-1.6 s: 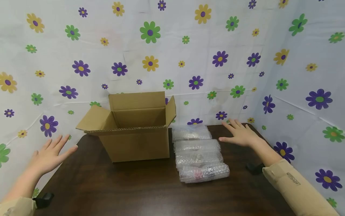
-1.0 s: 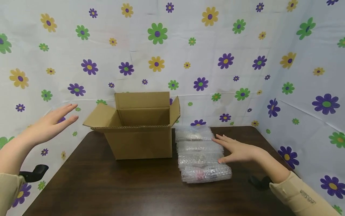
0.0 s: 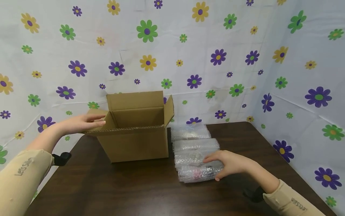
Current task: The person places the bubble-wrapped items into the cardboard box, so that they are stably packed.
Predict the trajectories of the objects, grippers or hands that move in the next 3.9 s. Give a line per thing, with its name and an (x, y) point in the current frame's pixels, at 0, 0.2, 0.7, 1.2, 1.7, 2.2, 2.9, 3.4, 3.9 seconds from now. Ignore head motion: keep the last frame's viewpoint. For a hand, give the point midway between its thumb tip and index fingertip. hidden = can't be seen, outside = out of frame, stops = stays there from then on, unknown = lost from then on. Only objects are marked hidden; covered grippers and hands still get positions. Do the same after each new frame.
bubble-wrapped bottle with pink label: (202, 173) (202, 173) (202, 173) (202, 173) (202, 173) (202, 174) (201, 169) (201, 161) (197, 146)
left hand: (102, 120) (102, 124) (103, 130) stops
right hand: (210, 173) (209, 173) (209, 176) (205, 177) (205, 177) (205, 176) (205, 171) (208, 162) (200, 148)

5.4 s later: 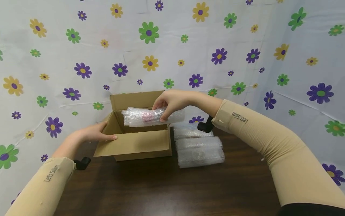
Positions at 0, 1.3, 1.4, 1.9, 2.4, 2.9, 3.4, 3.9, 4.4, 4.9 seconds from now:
bubble-wrapped bottle with pink label: (153, 116) (138, 117) (137, 118) (135, 123) (138, 125) (138, 127) hidden hidden hidden hidden
right hand: (156, 116) (138, 118) (137, 119) (135, 123) (138, 126) (138, 129) (137, 130) (138, 126) (151, 125) (185, 139)

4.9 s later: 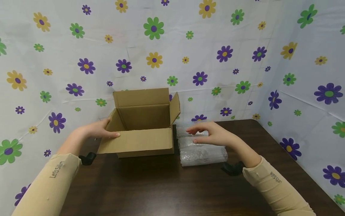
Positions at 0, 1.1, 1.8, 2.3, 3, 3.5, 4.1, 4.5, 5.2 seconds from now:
bubble-wrapped white roll: (204, 156) (204, 156) (204, 156) (203, 155) (203, 155) (204, 156) (205, 151) (205, 147) (208, 137)
right hand: (190, 137) (200, 149) (200, 155) (198, 157) (199, 157) (199, 157) (200, 153) (201, 148) (204, 138)

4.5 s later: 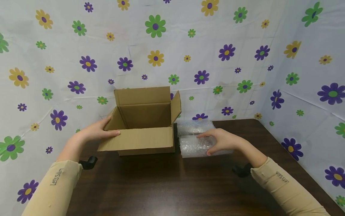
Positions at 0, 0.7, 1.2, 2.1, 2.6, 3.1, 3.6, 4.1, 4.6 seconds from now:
bubble-wrapped white roll: (206, 146) (209, 136) (209, 124) (173, 100) (158, 98) (151, 98) (146, 100) (144, 103) (144, 109)
right hand: (202, 147) (205, 137) (205, 122) (167, 96) (150, 95) (143, 94) (140, 98) (138, 102) (138, 107)

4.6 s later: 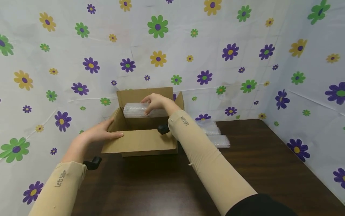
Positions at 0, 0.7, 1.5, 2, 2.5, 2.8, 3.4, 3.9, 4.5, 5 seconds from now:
bubble-wrapped white roll: (147, 110) (148, 113) (154, 128) stops
right hand: (141, 108) (143, 112) (143, 109) (143, 110) (139, 114) (141, 114) (170, 112) (197, 119) (204, 134) (205, 139)

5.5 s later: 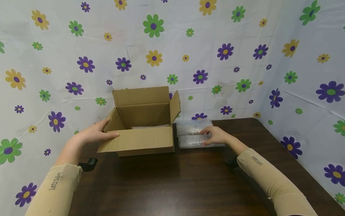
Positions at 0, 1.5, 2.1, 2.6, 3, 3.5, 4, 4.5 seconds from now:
bubble-wrapped white roll: (202, 141) (202, 140) (202, 139) (202, 139) (204, 138) (204, 135) (203, 129) (188, 115)
right hand: (201, 140) (200, 141) (201, 140) (202, 139) (204, 138) (205, 135) (203, 128) (188, 115)

